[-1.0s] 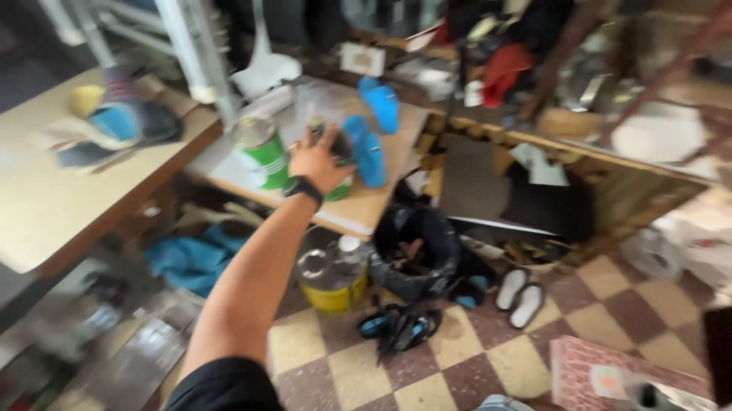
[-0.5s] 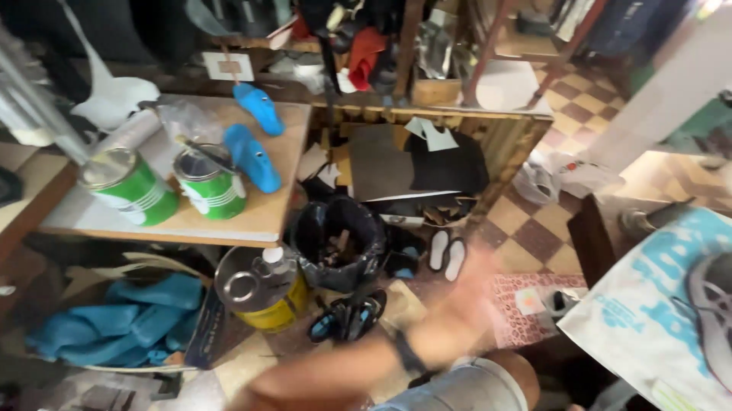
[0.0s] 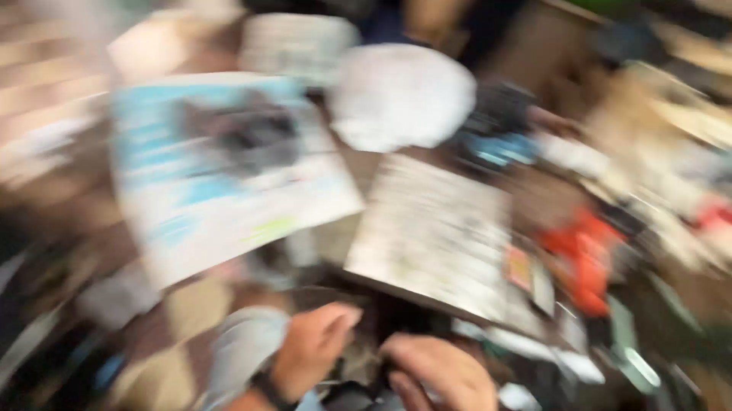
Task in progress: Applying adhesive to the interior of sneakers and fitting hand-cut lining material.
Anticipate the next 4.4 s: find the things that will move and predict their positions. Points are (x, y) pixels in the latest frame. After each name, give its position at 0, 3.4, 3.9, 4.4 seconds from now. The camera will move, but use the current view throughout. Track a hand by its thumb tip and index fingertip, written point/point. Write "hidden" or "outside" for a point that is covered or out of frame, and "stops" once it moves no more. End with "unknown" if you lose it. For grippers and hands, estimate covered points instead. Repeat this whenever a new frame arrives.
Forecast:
black lining sheet: hidden hidden outside (455, 239)

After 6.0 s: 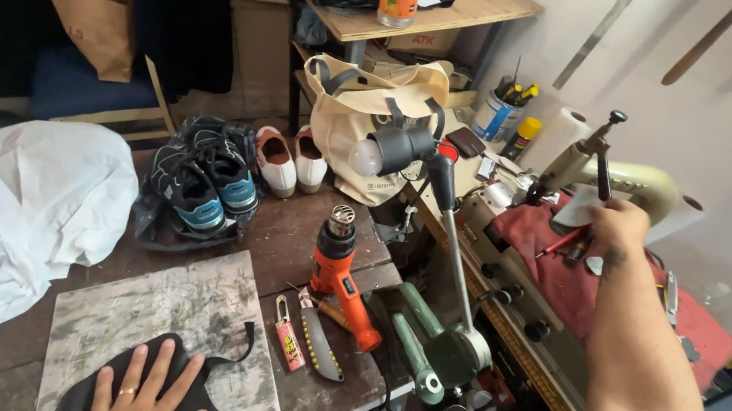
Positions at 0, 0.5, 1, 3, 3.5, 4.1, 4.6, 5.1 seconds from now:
white half-moon template: (579, 207) (414, 283) (176, 395) (172, 381) (175, 382) stops
red-handled craft knife: (564, 241) (564, 241) (564, 241) (564, 241) (559, 234) (607, 264) outside outside
left hand: outside/(202, 354) (160, 399)/(149, 355) outside/(123, 380) outside/(175, 382) unknown

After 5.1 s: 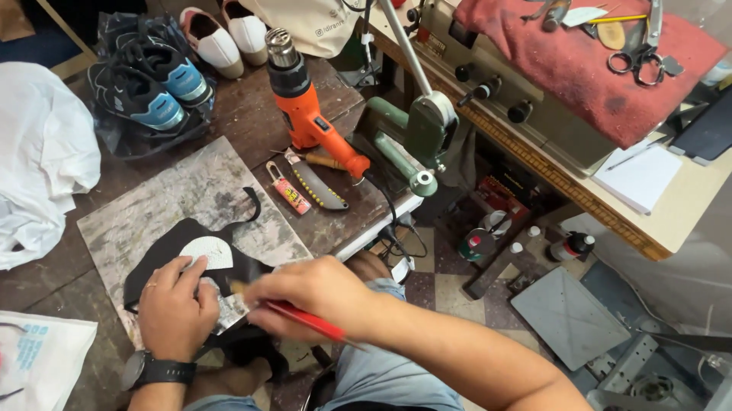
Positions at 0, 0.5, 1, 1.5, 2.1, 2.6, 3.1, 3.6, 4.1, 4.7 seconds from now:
red-handled craft knife: (295, 314) (240, 277) (259, 280) (302, 245) (229, 263) (249, 252) (204, 276) (208, 275) (219, 267) (248, 263)
left hand: (200, 286)/(204, 260) (200, 283)/(203, 263) (189, 278)/(196, 264) (200, 241)/(203, 242) (209, 247)/(208, 245) (208, 265)/(205, 243) (232, 233)/(225, 227) (214, 237)/(216, 233) (214, 236)/(215, 232) (198, 270)/(198, 244)
right hand: (252, 316)/(247, 300) (217, 269)/(208, 243) (240, 277)/(223, 251) (276, 246)/(270, 245) (217, 266)/(215, 264) (249, 260)/(248, 254) (185, 282)/(179, 277) (188, 278)/(181, 277) (199, 274)/(192, 276) (232, 271)/(225, 273)

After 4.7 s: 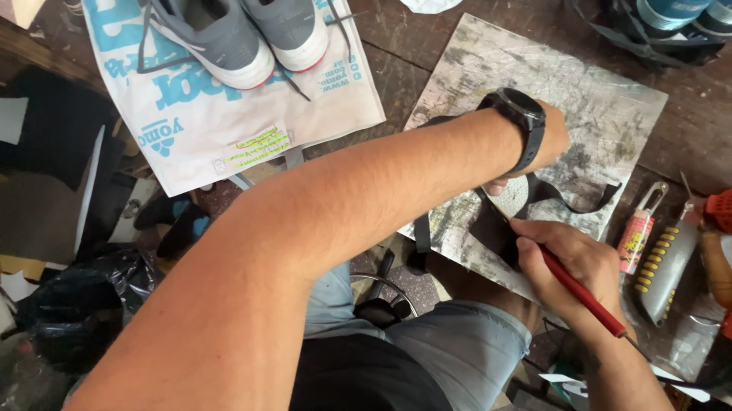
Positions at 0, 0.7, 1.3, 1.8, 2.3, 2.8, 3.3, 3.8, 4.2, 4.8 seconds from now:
red-handled craft knife: (572, 282) (721, 292) (615, 125) (604, 100) (593, 93) (589, 103) (589, 105) (598, 104) (605, 111) (616, 118)
left hand: (488, 182)/(512, 159) (527, 173)/(510, 181) (546, 279)/(527, 182) (542, 274)/(525, 182) (539, 270)/(523, 183) (535, 270)/(520, 187) (537, 264)/(520, 184) (536, 260)/(518, 181) stops
right hand: (526, 240)/(515, 229) (688, 282)/(662, 258) (546, 153)/(528, 140) (533, 141)/(518, 136) (530, 139)/(512, 135) (519, 143)/(495, 145) (514, 148)/(496, 147) (518, 145)/(503, 147) (528, 148)/(512, 145) (542, 144)/(527, 144)

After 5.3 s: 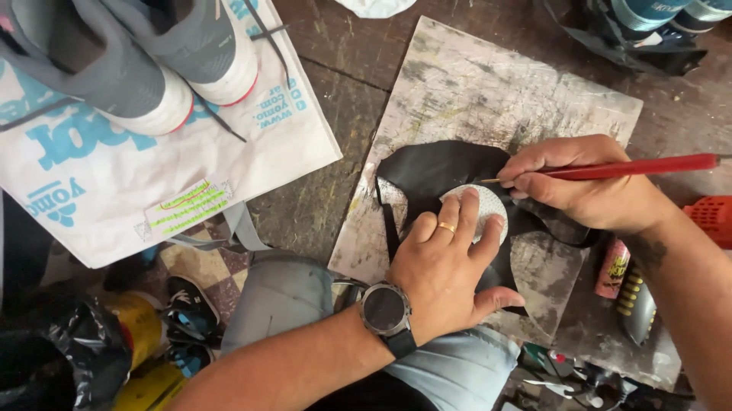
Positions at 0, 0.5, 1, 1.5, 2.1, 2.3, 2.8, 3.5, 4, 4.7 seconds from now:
white half-moon template: (483, 208) (483, 208) (483, 208) (483, 208) (483, 208) (483, 208) (483, 208) (483, 208) (572, 235) (545, 187)
red-handled craft knife: (618, 169) (632, 200) (634, 242) (610, 294) (559, 338) (542, 347) (511, 361) outside (599, 378) (571, 269)
left hand: (523, 297)/(493, 217) (517, 296)/(497, 216) (515, 294)/(501, 216) (502, 273)/(503, 214) (494, 242)/(494, 221) (500, 233)/(494, 223) (499, 245)/(495, 222) (482, 242)/(500, 215) (541, 213)/(552, 208) (475, 221)/(481, 189)
right hand: (525, 183)/(506, 175) (534, 192)/(522, 181) (547, 211)/(537, 203) (546, 241)/(535, 224) (527, 269)/(526, 252) (517, 274)/(519, 259) (511, 282)/(512, 273) (509, 352)/(511, 321) (611, 292)/(653, 304) (579, 230)/(615, 224)

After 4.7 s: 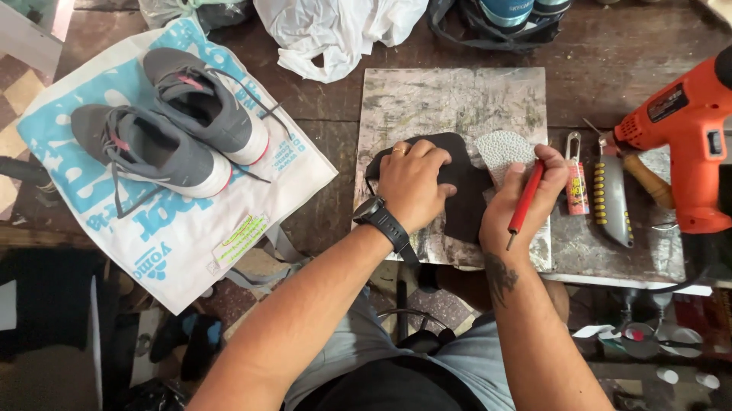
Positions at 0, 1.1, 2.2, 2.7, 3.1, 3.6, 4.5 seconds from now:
black lining sheet: (460, 183) (460, 183) (460, 183) (484, 228) (465, 217) (439, 201) (448, 190)
white half-moon template: (504, 154) (493, 154) (500, 152) (571, 176) (603, 195) (514, 191) (431, 200)
red-handled craft knife: (527, 195) (512, 189) (513, 208) (606, 250) (653, 280) (593, 236) (497, 203)
small black lining piece: hidden (441, 173) (332, 92) (369, 99) stops
left hand: (450, 191)/(445, 165) (435, 167)/(424, 167) (313, 86)/(316, 76) (464, 199)/(467, 158) (425, 197)/(431, 202) (383, 192)/(396, 161) (406, 219)/(408, 208)
right hand: (520, 164)/(539, 149) (509, 165)/(526, 148) (509, 172)/(525, 159) (576, 202)/(602, 187) (607, 220)/(636, 201) (529, 197)/(559, 171) (474, 162)/(467, 157)

